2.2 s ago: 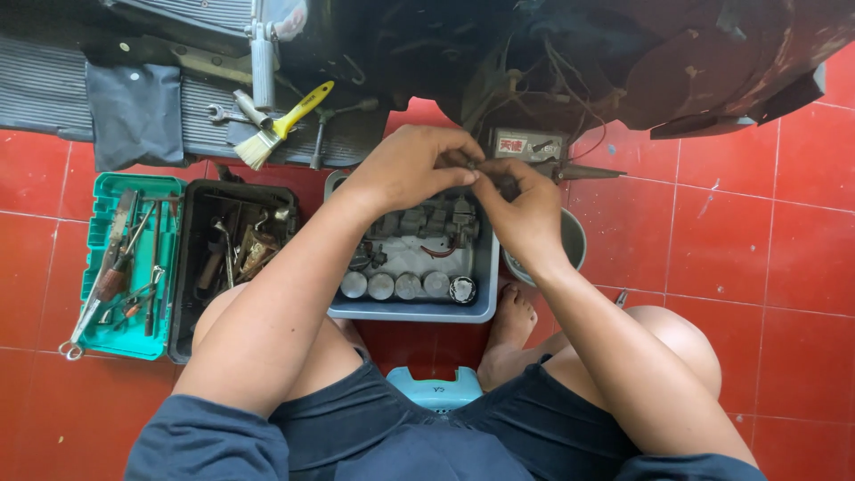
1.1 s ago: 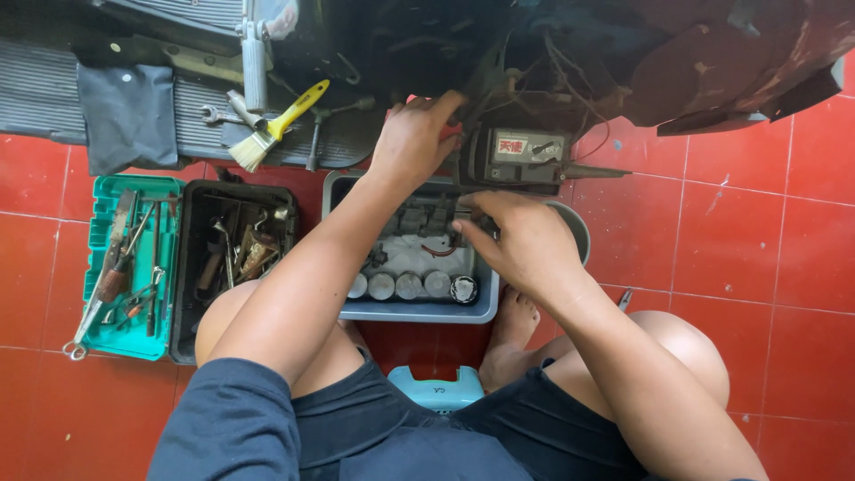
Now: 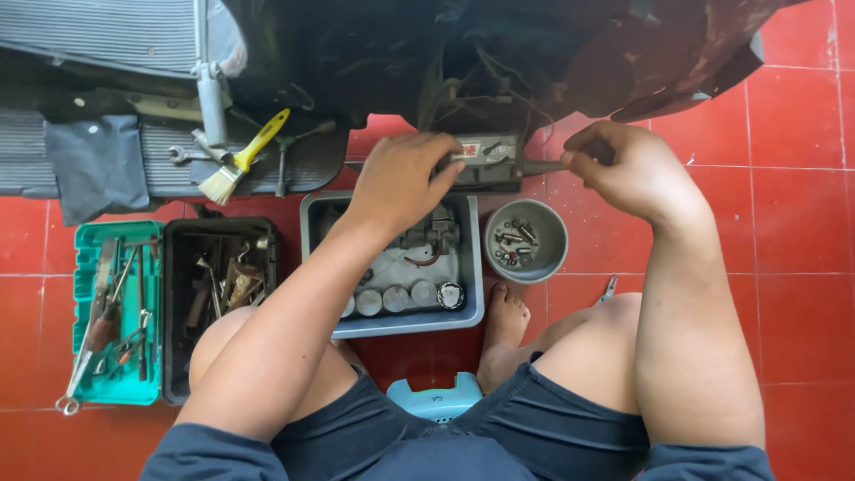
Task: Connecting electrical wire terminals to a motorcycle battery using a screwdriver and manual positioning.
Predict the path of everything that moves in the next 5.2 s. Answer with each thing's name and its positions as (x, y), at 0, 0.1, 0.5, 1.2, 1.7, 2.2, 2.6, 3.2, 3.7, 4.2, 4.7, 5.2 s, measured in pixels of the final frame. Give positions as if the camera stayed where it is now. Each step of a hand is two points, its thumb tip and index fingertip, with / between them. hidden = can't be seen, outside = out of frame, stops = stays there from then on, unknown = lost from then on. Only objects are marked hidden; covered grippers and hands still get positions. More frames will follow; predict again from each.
dark-handled screwdriver: (588, 151) (604, 140) (588, 160) (577, 168) (553, 168) (550, 169) (540, 178) (544, 178) (533, 181) (530, 180) (519, 174) (528, 173)
left hand: (458, 163)/(462, 150) (473, 180)/(475, 170) (469, 194)/(464, 126) (459, 189)/(464, 127) stops
right hand: (567, 164)/(570, 154) (583, 137)/(578, 141) (587, 156)/(574, 155) (563, 171)/(573, 161) (569, 163)/(579, 171) (550, 173)/(600, 175) (551, 159)/(602, 200) (549, 159)/(602, 192) (545, 196)/(560, 178) (557, 193)/(554, 179) (527, 187)/(533, 162) (542, 168)/(541, 161)

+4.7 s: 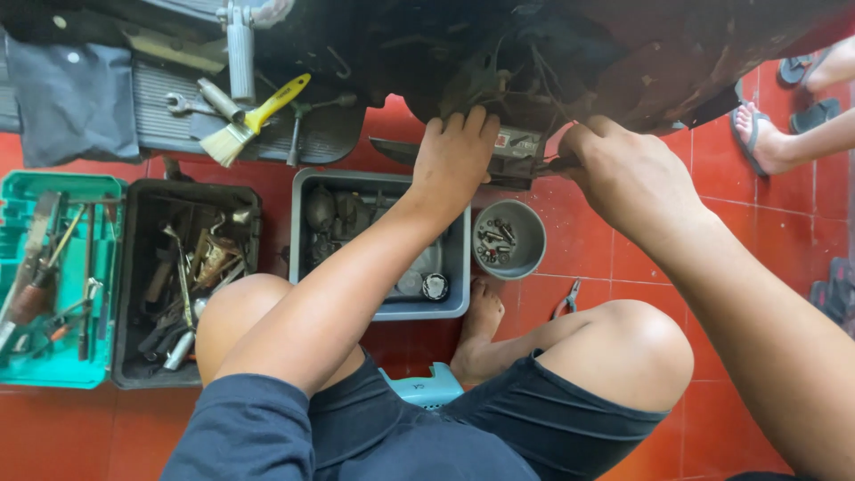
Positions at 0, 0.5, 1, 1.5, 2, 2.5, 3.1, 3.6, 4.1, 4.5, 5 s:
dark-handled screwdriver: (558, 164) (566, 165) (595, 153) (633, 160) (599, 161) (602, 157) (612, 165) (614, 171) (620, 170) (612, 165) (613, 161)
left hand: (480, 178)/(490, 121) (481, 177)/(490, 119) (496, 175)/(499, 117) (601, 167)/(628, 139) (610, 185)/(624, 143) (606, 182)/(618, 144) (603, 185)/(657, 140) (605, 191)/(654, 154) (607, 188)/(646, 154) (614, 192)/(655, 134) (609, 184)/(651, 137)
right hand: (566, 177)/(574, 155) (581, 161)/(579, 155) (585, 151)/(595, 129) (607, 176)/(646, 110) (584, 178)/(594, 163) (593, 178)/(600, 162) (597, 173)/(600, 160) (599, 177)/(599, 160) (595, 176)/(592, 165) (577, 175)/(595, 163) (590, 171)/(599, 156)

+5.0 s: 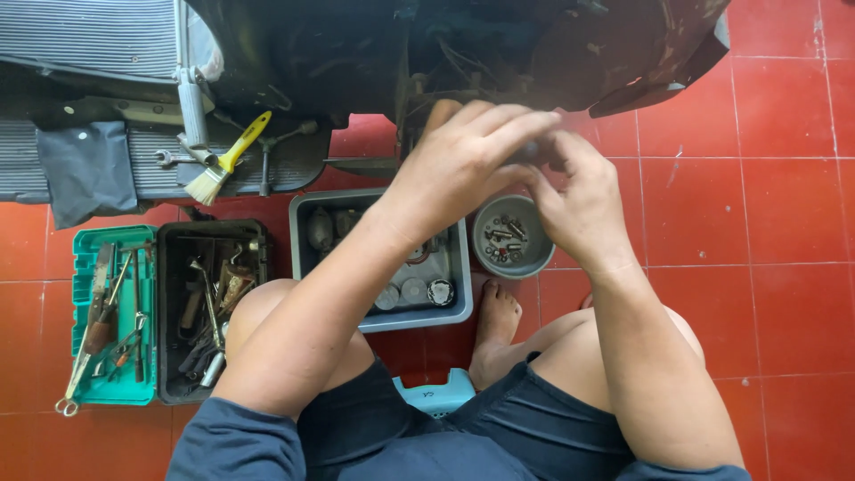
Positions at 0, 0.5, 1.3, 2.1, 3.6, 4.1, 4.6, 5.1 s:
dark-handled screwdriver: (532, 151) (516, 152) (481, 150) (471, 173) (373, 239) (527, 210) (542, 165) (554, 153)
left hand: (534, 175)/(553, 121) (528, 175)/(516, 136) (512, 154)/(473, 145) (471, 188)/(479, 164) (391, 174)/(393, 159) (486, 211)/(497, 196) (513, 174)/(517, 165) (524, 173)/(538, 136)
right hand: (515, 164)/(523, 147) (512, 165)/(516, 152) (497, 165)/(505, 176) (492, 167)/(495, 161) (385, 248)/(382, 238) (527, 224)/(520, 187) (525, 173)/(536, 153) (558, 159)/(579, 129)

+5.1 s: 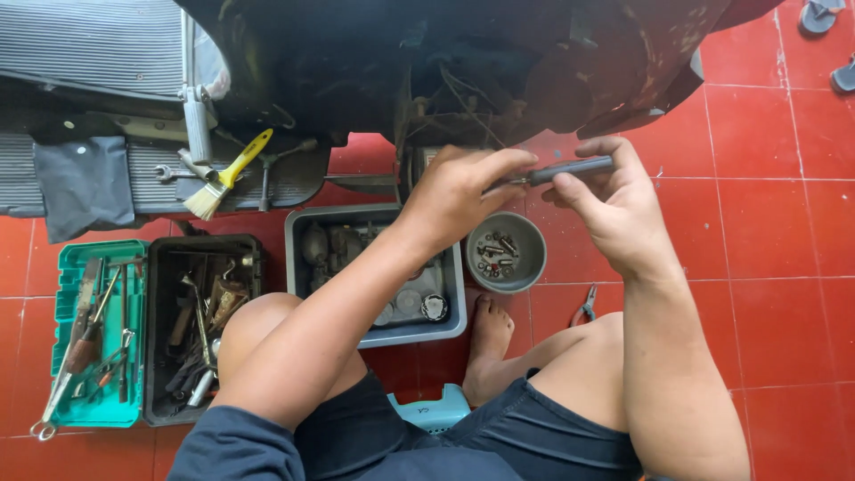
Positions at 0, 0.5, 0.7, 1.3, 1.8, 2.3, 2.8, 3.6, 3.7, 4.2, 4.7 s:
dark-handled screwdriver: (554, 172) (557, 192) (552, 201) (534, 202) (532, 200) (522, 180) stops
left hand: (526, 190)/(540, 156) (529, 199)/(542, 194) (527, 208)/(544, 209) (516, 206)/(519, 199) (504, 200)/(508, 196) (494, 187)/(501, 180) (498, 185)/(504, 177) (501, 186)/(507, 171) (504, 190)/(513, 178) (510, 184)/(520, 160) (509, 188)/(518, 172)
right hand: (558, 177)/(577, 150) (579, 192)/(573, 176) (562, 205)/(555, 187) (534, 205)/(526, 186) (537, 187)/(539, 193) (523, 192)/(527, 168) (513, 186)/(522, 162) (517, 200)/(512, 178) (516, 200)/(508, 175) (516, 188)/(527, 171) (507, 189)/(527, 150)

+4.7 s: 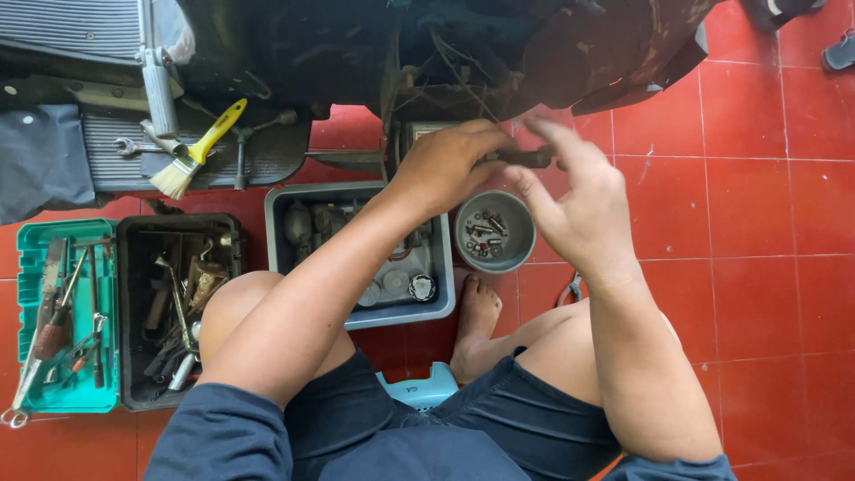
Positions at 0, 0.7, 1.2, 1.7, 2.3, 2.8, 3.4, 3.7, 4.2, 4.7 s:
dark-handled screwdriver: (518, 158) (507, 151) (501, 153) (494, 151) (517, 153) (513, 153) (507, 155) stops
left hand: (506, 166)/(515, 149) (505, 169)/(512, 142) (505, 169)/(506, 140) (499, 166)/(504, 136) (512, 172)/(506, 147) (508, 171)/(519, 143) (511, 174)/(515, 145) (499, 166)/(510, 147) (500, 167)/(509, 147) (520, 179)/(512, 142)
right hand: (506, 168)/(529, 125) (510, 155)/(533, 139) (497, 167)/(526, 128) (531, 150)/(524, 115) (510, 156)/(523, 144) (512, 157)/(539, 125) (506, 154)/(521, 137) (526, 163)/(498, 139) (523, 156)/(508, 143) (502, 160)/(519, 140)

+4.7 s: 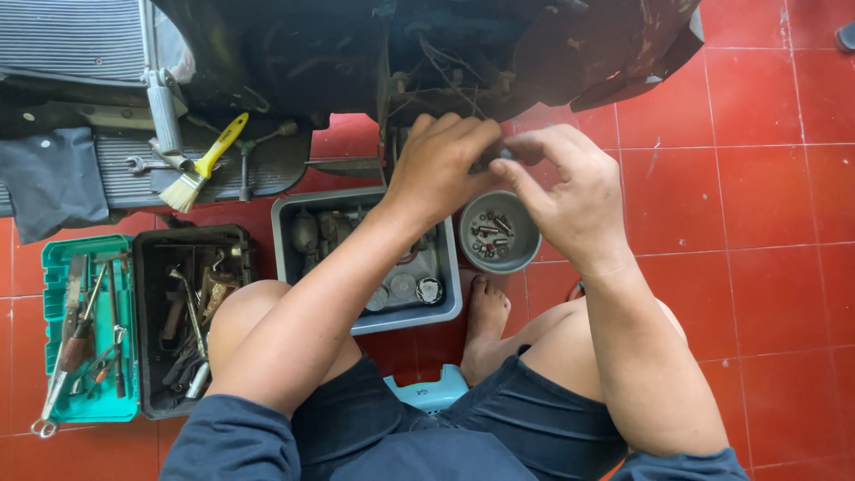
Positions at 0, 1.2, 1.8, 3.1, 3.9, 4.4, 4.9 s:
dark-handled screwdriver: (496, 155) (485, 156) (487, 166) (513, 154) (495, 149) (465, 141) (430, 118)
left hand: (513, 178)/(503, 142) (498, 166)/(488, 152) (484, 176)/(518, 154) (513, 161)/(505, 145) (498, 160)/(488, 143) (499, 151)/(457, 136) (466, 113)/(422, 117)
right hand: (490, 160)/(506, 140) (490, 170)/(495, 172) (493, 181)/(502, 184) (501, 178)/(504, 155) (508, 169)/(495, 157) (484, 165)/(491, 178) (486, 166)/(479, 162)

